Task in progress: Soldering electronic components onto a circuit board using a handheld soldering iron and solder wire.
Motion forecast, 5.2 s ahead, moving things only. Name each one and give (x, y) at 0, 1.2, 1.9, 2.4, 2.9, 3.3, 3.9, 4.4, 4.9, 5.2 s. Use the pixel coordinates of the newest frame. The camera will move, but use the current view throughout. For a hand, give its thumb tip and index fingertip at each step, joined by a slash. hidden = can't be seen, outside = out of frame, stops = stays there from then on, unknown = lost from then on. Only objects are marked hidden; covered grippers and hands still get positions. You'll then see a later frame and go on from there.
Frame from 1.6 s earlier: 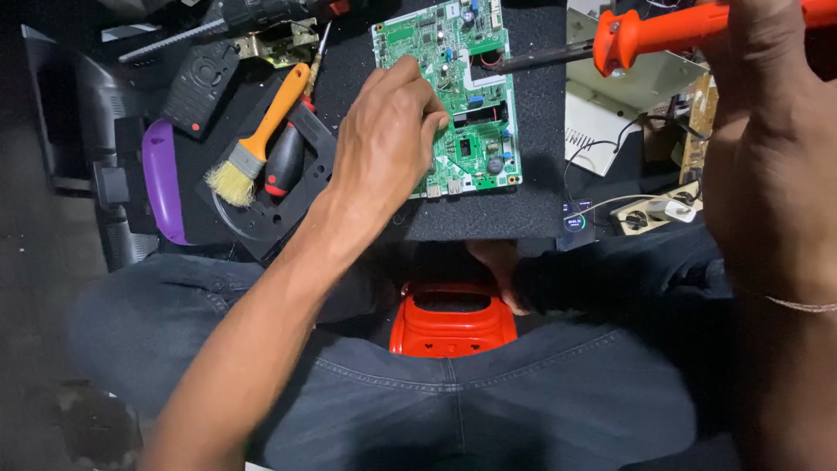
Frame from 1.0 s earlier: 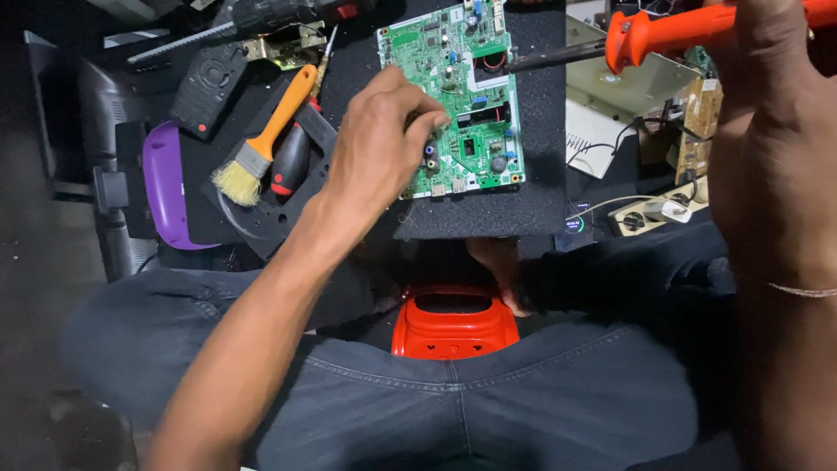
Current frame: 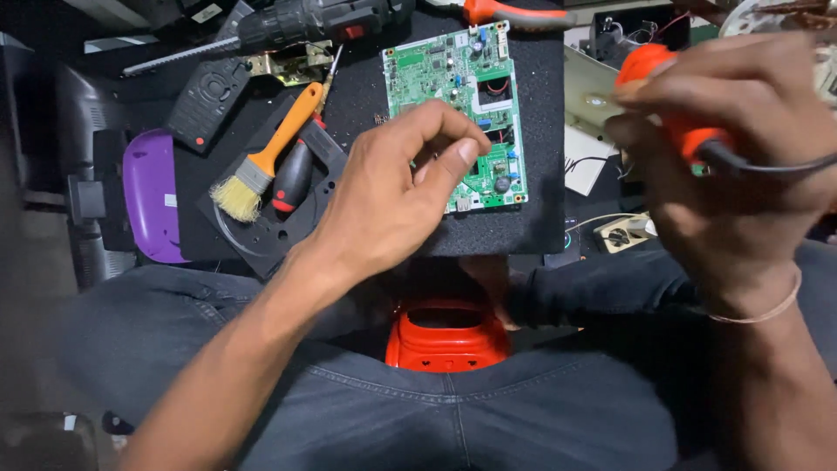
orange soldering iron: (660, 89) (582, 172) (591, 99) (615, 86) (581, 110) (593, 110) (607, 109) (654, 95) (717, 36) (664, 79)
thin solder wire: (497, 131) (510, 170) (511, 181) (499, 167) (486, 185) (486, 181) (502, 172) (469, 149) (428, 136) (427, 137)
left hand: (469, 148)/(480, 153) (494, 197)/(506, 212) (491, 206)/(503, 221) (469, 183)/(485, 195) (452, 175)/(465, 193) (446, 174)/(460, 184) (459, 179)/(467, 181) (436, 165)/(442, 164) (412, 148)/(408, 140) (410, 147)/(406, 149)
right hand: (612, 103)/(636, 96) (523, 119)/(539, 129) (547, 129)/(523, 145) (544, 140)/(531, 149) (525, 187)/(520, 183) (526, 173)/(525, 180) (564, 140)/(537, 171) (610, 98)/(599, 117) (758, 76)/(741, 55) (707, 80)/(740, 54)

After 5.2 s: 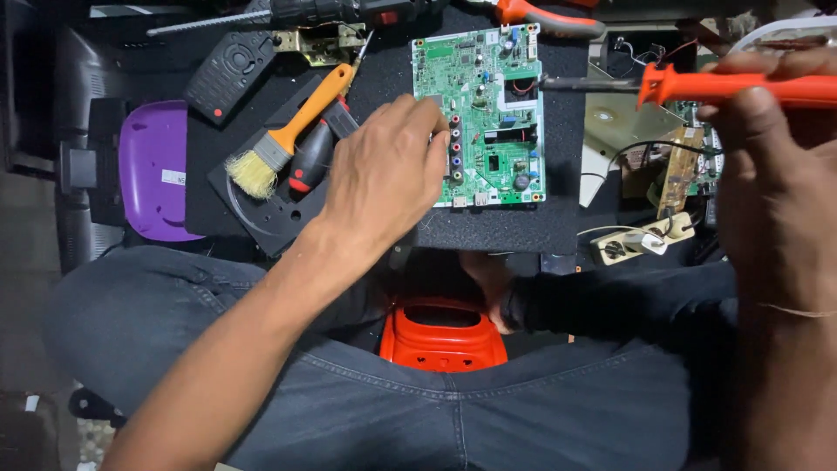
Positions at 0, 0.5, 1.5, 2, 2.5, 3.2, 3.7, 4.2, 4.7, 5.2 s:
orange soldering iron: (700, 88) (652, 109) (622, 113) (612, 116) stops
thin solder wire: (458, 127) (465, 130) (479, 137) stops
left hand: (440, 135)/(435, 137) (462, 148)/(455, 150) (462, 151)/(453, 164) stops
right hand: (743, 91)/(776, 69) (687, 106)/(732, 88) (649, 109)/(689, 92) (638, 109)/(676, 94) (636, 110)/(674, 92) (635, 110)/(674, 94) (645, 109)/(676, 92) (647, 106)/(674, 87) stops

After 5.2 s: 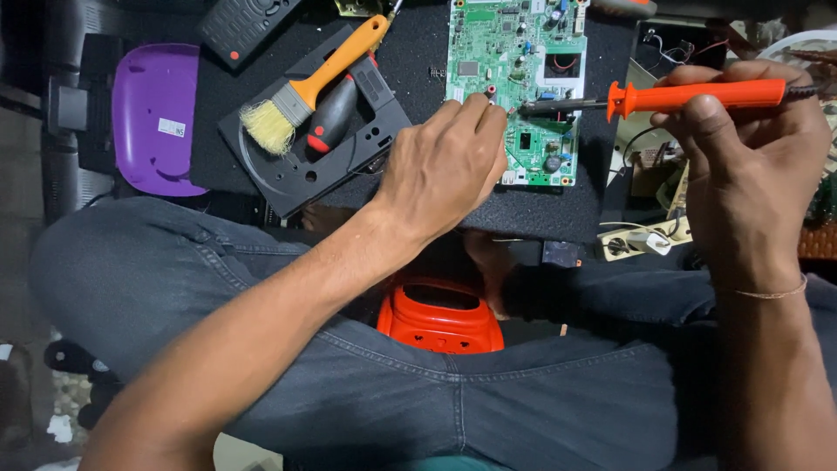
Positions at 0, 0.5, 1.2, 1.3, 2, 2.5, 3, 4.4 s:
right hand: (695, 94)/(727, 76) (694, 97)/(727, 74) (694, 95)/(726, 82) (695, 96)/(726, 77) (695, 99)/(728, 76) (695, 96)/(732, 74) (693, 96)/(731, 74) (707, 98)/(751, 81)

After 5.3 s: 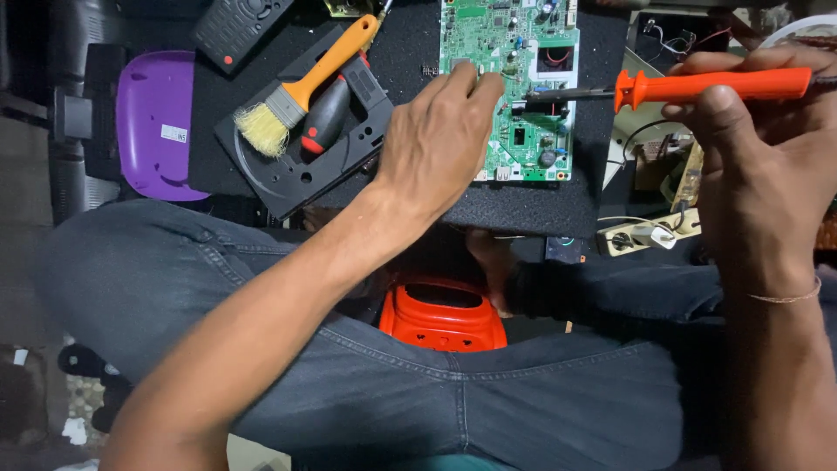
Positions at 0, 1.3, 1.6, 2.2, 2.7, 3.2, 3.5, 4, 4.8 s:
orange soldering iron: (672, 89) (653, 93) (650, 94) stops
left hand: (472, 103)/(485, 97) (454, 119)/(468, 122) (455, 117)/(471, 119) (457, 120)/(472, 125) (462, 120)/(473, 122) (466, 118)/(478, 120) (464, 120)/(476, 121) (471, 122)/(478, 123) (473, 124)/(479, 121)
right hand: (713, 86)/(757, 62) (693, 87)/(722, 71) (688, 87)/(722, 72) (684, 91)/(719, 70) stops

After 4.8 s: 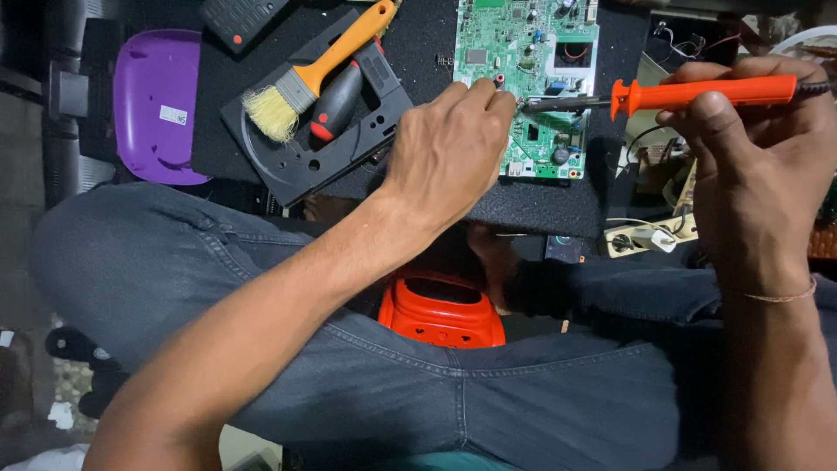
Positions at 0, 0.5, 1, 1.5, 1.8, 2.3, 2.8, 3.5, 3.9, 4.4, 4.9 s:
left hand: (487, 118)/(493, 114) (489, 114)/(493, 113) (487, 111)/(491, 115) (489, 113)/(494, 111) (489, 111)/(494, 111) (484, 110)/(494, 114) (485, 111)/(492, 116) (464, 111)/(489, 106) (471, 106)/(490, 105) (462, 115)/(488, 110) (480, 95)/(494, 105)
right hand: (704, 95)/(741, 72) (704, 97)/(740, 70) (703, 95)/(743, 71) (704, 93)/(743, 69) (707, 90)/(743, 71) (707, 91)/(743, 70) (707, 90)/(746, 72) (708, 91)/(745, 70) (706, 92)/(742, 71) (713, 93)/(748, 74) (722, 96)/(763, 76)

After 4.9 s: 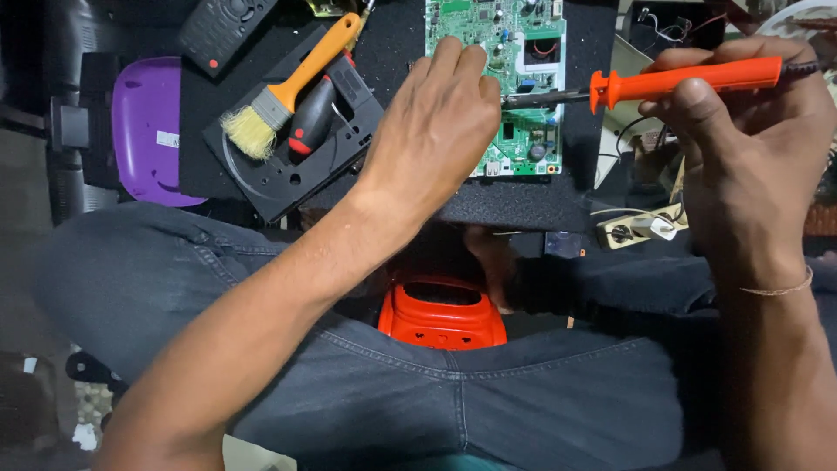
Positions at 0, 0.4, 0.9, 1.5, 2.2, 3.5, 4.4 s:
orange soldering iron: (646, 85) (651, 87) (657, 86) (657, 88) (657, 88) (660, 85) (666, 86)
left hand: (451, 98)/(465, 107) (445, 76)/(458, 103) (486, 62)/(474, 89) (466, 61)/(470, 90) (462, 76)/(472, 96) (453, 97)/(463, 104) (492, 93)/(463, 100)
right hand: (685, 80)/(724, 57) (688, 80)/(724, 59) (698, 82)/(735, 57) (698, 84)/(740, 61) (700, 83)/(740, 59) (702, 80)/(744, 57) (710, 80)/(752, 57)

